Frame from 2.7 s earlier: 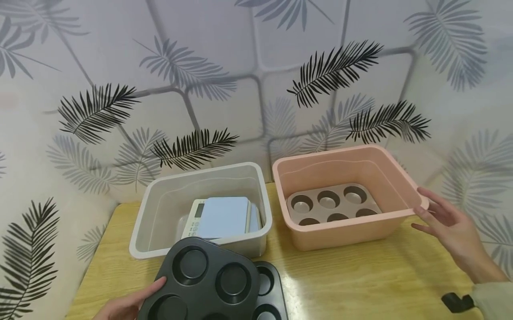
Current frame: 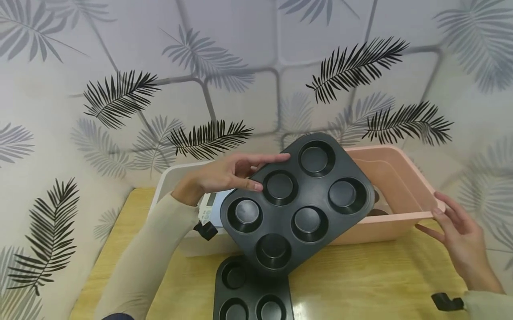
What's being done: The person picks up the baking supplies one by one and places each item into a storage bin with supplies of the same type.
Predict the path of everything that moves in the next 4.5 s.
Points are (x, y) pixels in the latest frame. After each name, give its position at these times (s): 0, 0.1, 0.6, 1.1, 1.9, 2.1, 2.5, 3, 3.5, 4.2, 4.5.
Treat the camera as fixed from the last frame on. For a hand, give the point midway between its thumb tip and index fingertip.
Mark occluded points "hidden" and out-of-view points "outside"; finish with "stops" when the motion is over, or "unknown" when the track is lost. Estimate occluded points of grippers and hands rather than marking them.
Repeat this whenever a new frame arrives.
black six-cup muffin pan: (296, 204) (300, 200) (313, 182) (331, 169) (350, 167) (353, 174) (357, 186) (350, 199) (342, 208) stops
left hand: (275, 172) (279, 168) (296, 151) (315, 138) (338, 139) (343, 145) (350, 156) (346, 162) (339, 168) (328, 170) (319, 171)

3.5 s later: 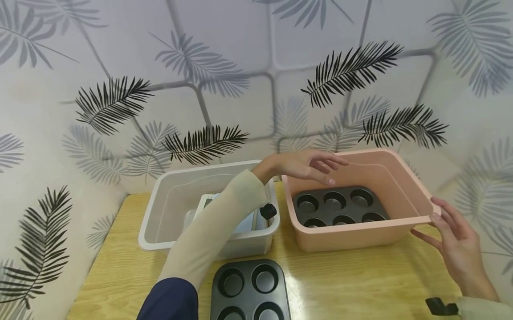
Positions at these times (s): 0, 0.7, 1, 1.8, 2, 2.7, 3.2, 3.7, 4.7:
left hand: (335, 172) (324, 175) (315, 176) (301, 187) (293, 198) (257, 242) (229, 256) (223, 274) (219, 296)

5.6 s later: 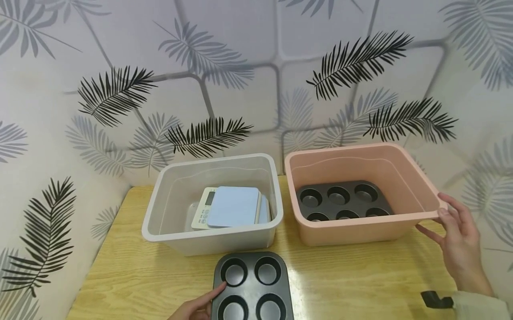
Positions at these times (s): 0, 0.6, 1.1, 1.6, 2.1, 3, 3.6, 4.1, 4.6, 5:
black six-cup muffin pan: (252, 298) (248, 296) (247, 295) (246, 292) (240, 288) (255, 244) (284, 212) (299, 189) (314, 168) (322, 165)
left hand: (228, 291) (220, 285) (212, 282) (206, 279) (204, 271) (221, 224) (251, 192) (268, 166) (286, 141) (301, 133)

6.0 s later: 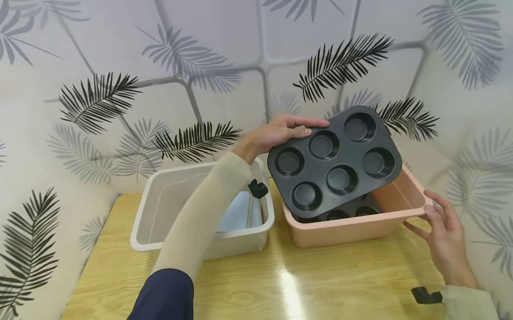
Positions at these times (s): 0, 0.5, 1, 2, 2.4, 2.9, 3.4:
black six-cup muffin pan: (333, 162) (340, 171) (342, 179) (339, 194) (334, 205) stops
left hand: (316, 131) (324, 142) (329, 148) (332, 158) (322, 153) (308, 158) unknown

